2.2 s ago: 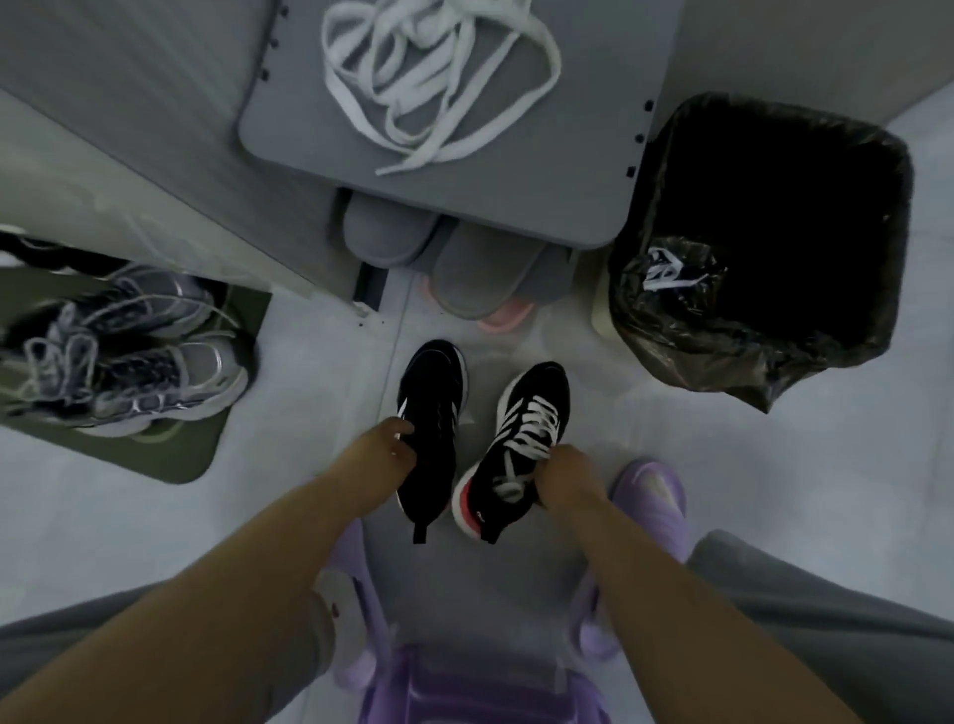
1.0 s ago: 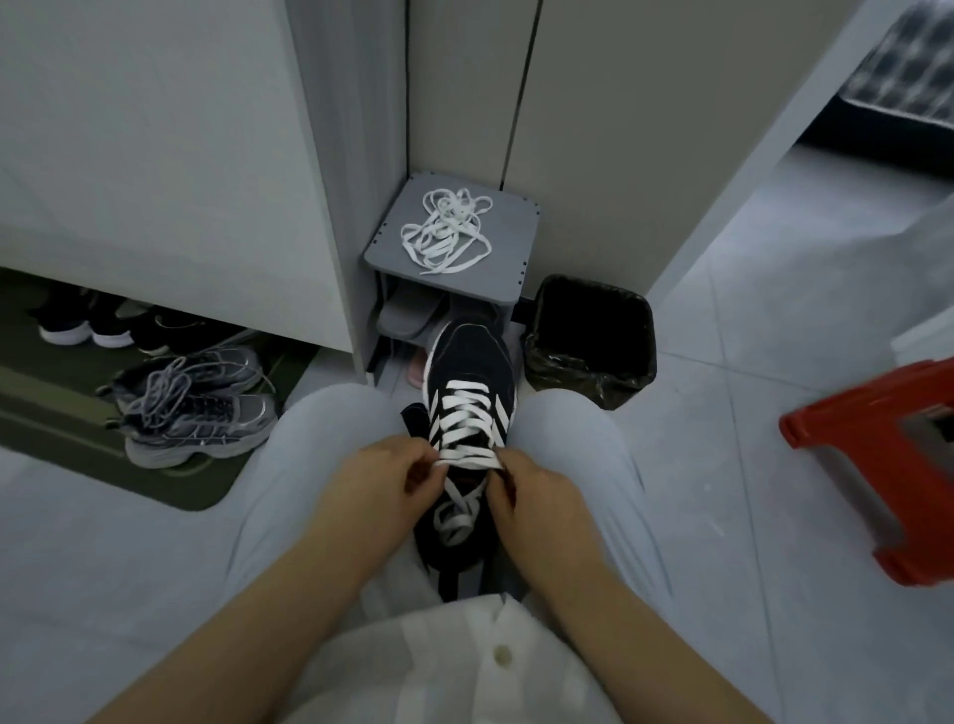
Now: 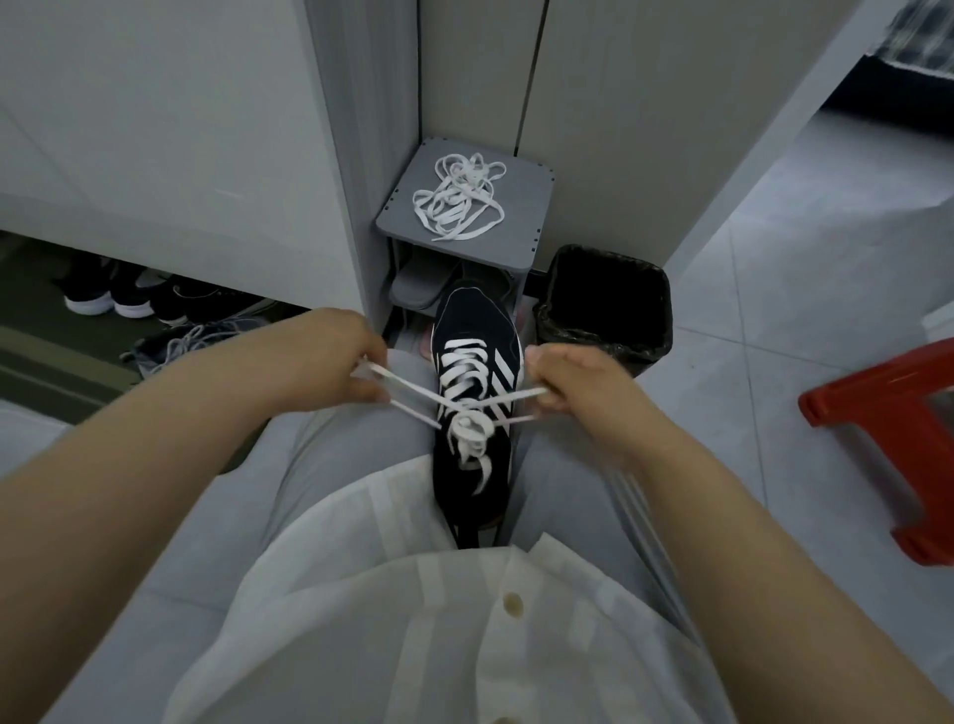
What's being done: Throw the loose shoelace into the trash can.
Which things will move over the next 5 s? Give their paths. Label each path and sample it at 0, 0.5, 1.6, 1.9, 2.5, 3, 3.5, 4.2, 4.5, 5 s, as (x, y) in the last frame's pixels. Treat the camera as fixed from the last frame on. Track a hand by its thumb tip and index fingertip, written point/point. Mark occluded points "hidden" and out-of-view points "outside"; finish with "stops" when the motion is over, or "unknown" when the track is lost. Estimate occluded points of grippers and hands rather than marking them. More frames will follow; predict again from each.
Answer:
left hand: (395, 392)/(386, 373) (268, 296)/(244, 312) (310, 269)/(319, 280) (427, 381)/(417, 388) (460, 403)/(452, 406) (446, 380)/(442, 388) (374, 316)/(366, 332) (437, 407)/(434, 409) (318, 267)/(346, 290) (444, 396)/(450, 381)
right hand: (517, 352)/(534, 392) (584, 359)/(588, 357) (502, 435)/(503, 421) (552, 355)/(560, 364) (483, 397)/(489, 400) (465, 403)/(477, 403) (465, 379)/(474, 393) (546, 354)/(535, 357) (543, 341)/(543, 308) (615, 289)/(607, 300)

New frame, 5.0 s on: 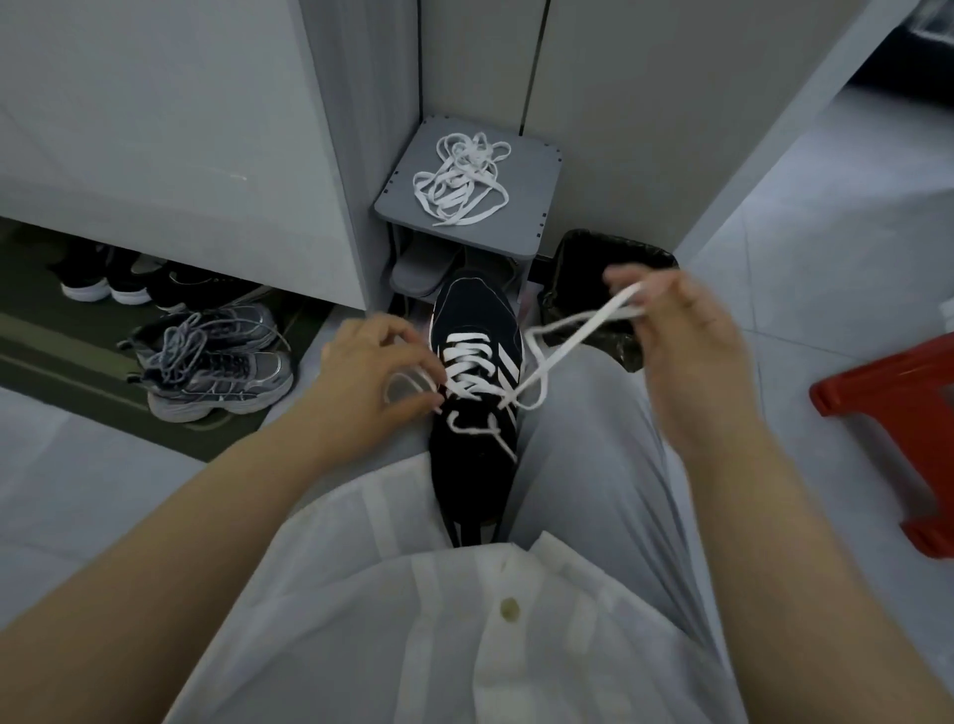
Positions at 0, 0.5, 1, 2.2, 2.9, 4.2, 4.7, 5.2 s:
left hand: (443, 395)/(450, 377) (439, 422)/(434, 413) (441, 408)/(445, 372) (425, 356)/(406, 332) (434, 348)/(430, 358) (444, 336)/(432, 373) (424, 394)/(432, 365) (451, 356)/(447, 348)
right hand: (627, 281)/(618, 295) (488, 403)/(506, 404) (489, 389)/(497, 377) (510, 388)/(515, 381) (562, 316)/(547, 325) (535, 362)/(528, 370) (551, 323)/(541, 333) (500, 393)/(510, 368)

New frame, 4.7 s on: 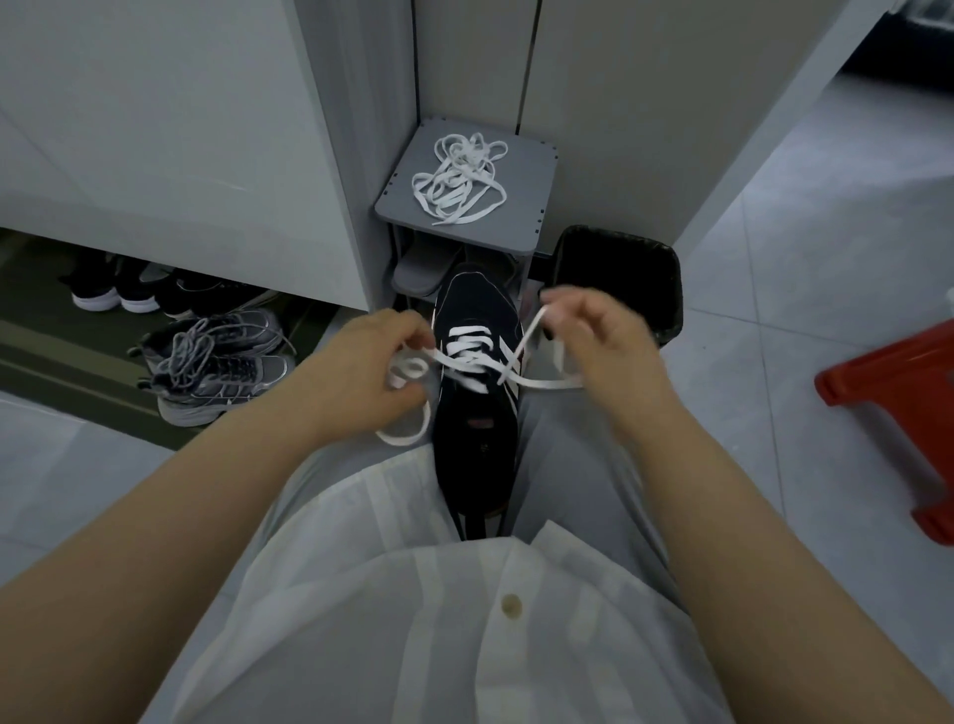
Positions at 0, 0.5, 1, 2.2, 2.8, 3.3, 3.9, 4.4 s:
left hand: (426, 385)/(433, 358) (452, 348)/(447, 341) (462, 351)/(454, 358) (372, 281)/(382, 288) (453, 362)/(441, 351) (320, 236)/(323, 253) (436, 339)/(431, 354) (420, 361)/(401, 368)
right hand: (548, 312)/(538, 322) (500, 383)/(509, 358) (466, 365)/(481, 368) (561, 296)/(552, 298) (493, 362)/(497, 362) (622, 292)/(629, 292) (522, 328)/(514, 339) (515, 359)/(516, 365)

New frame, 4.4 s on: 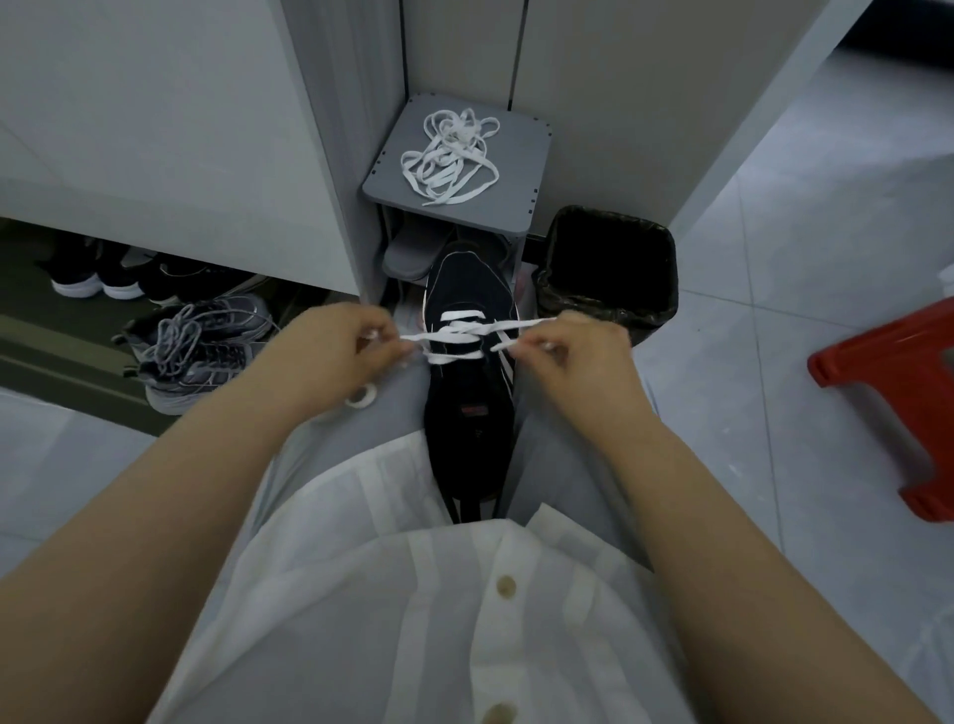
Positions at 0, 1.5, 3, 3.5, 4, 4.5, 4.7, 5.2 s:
white flat shoelace: (462, 334) (461, 337) (464, 333) (463, 325) (460, 331) (460, 325) (463, 328) (467, 315)
left hand: (411, 345)/(392, 353) (448, 313)/(438, 319) (415, 339)/(433, 337) (308, 192)/(327, 197) (435, 330)/(420, 322) (278, 168)/(285, 195) (435, 339)/(420, 341) (279, 165)/(330, 191)
right hand: (509, 343)/(509, 349) (471, 312)/(482, 306) (488, 322)/(481, 316) (608, 198)/(594, 212) (488, 320)/(496, 333) (504, 318)/(507, 319) (492, 313)/(492, 332) (600, 198)/(625, 245)

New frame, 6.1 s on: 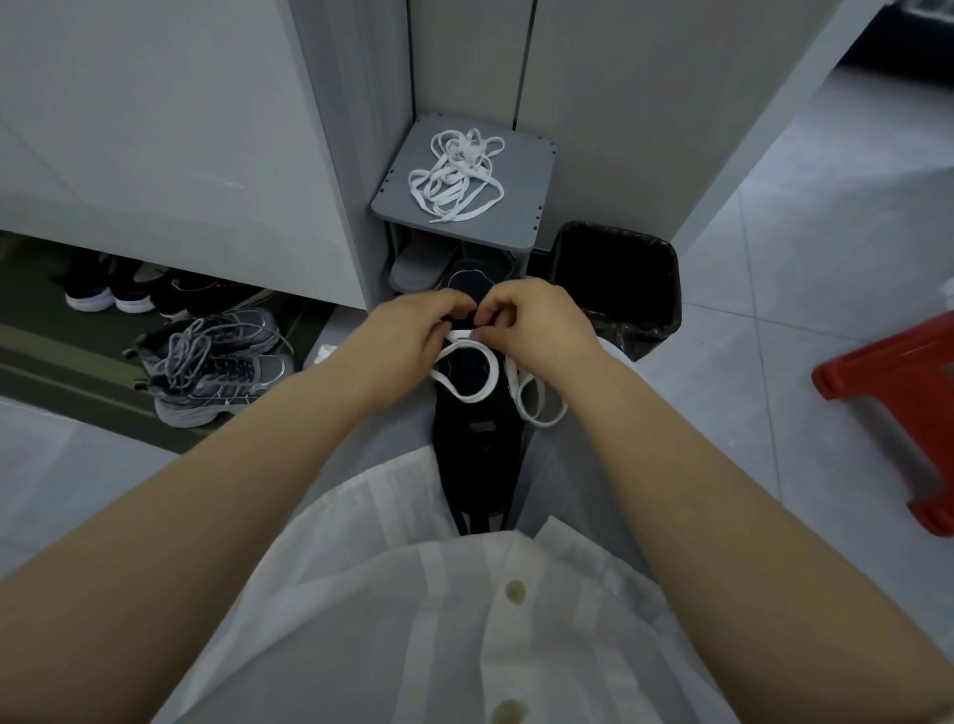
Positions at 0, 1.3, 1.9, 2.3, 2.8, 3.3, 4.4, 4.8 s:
white flat shoelace: (471, 352) (440, 278) (488, 292) (481, 286) (415, 230) (417, 322) (394, 212) (402, 251)
left hand: (444, 323)/(469, 307) (376, 51)/(397, 79) (471, 288)/(488, 268) (456, 228)/(474, 269) (352, 111)/(387, 150) (392, 227)/(385, 232) (400, 140)/(400, 184) (388, 191)/(410, 216)
right hand: (470, 331)/(473, 325) (439, 322)/(423, 312) (503, 181)/(492, 188) (491, 225)/(514, 212) (463, 316)/(482, 244) (473, 334)/(469, 333) (474, 290)/(469, 274) (441, 320)/(442, 321)

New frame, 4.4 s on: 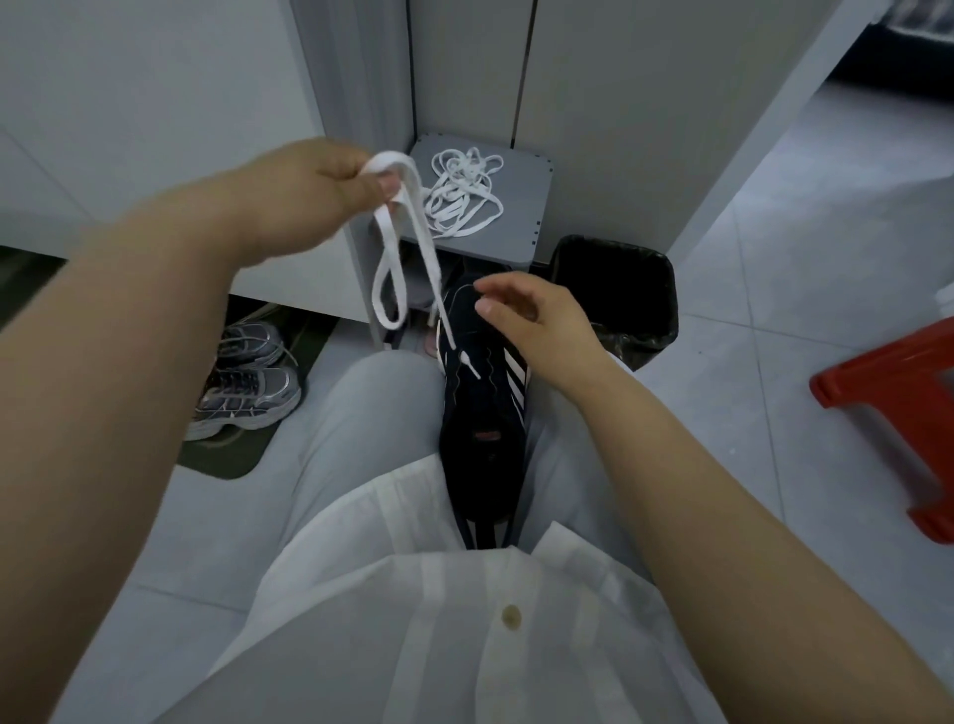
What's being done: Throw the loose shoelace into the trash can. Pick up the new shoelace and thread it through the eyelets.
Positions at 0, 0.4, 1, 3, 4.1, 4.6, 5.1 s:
black sneaker with white stripes: (483, 411) (483, 411) (483, 411) (466, 387) (482, 415) (476, 385) (476, 385)
black sneaker with white stripes: hidden hidden hidden hidden (433, 408) (436, 395) (433, 351)
white flat shoelace: (400, 231) (405, 268) (411, 323) (641, 275) (555, 239) stops
left hand: (406, 166)/(406, 207) (394, 213)/(415, 236) (427, 328)/(436, 302) (438, 389)/(441, 388) (452, 440)/(453, 433) (430, 394)/(432, 392) (438, 274)/(447, 275)
right hand: (476, 305)/(471, 290) (444, 334)/(445, 335) (425, 321)/(424, 320) (627, 276)/(622, 263) (608, 334)/(607, 309) (563, 273)/(552, 257) (475, 234)/(478, 236)

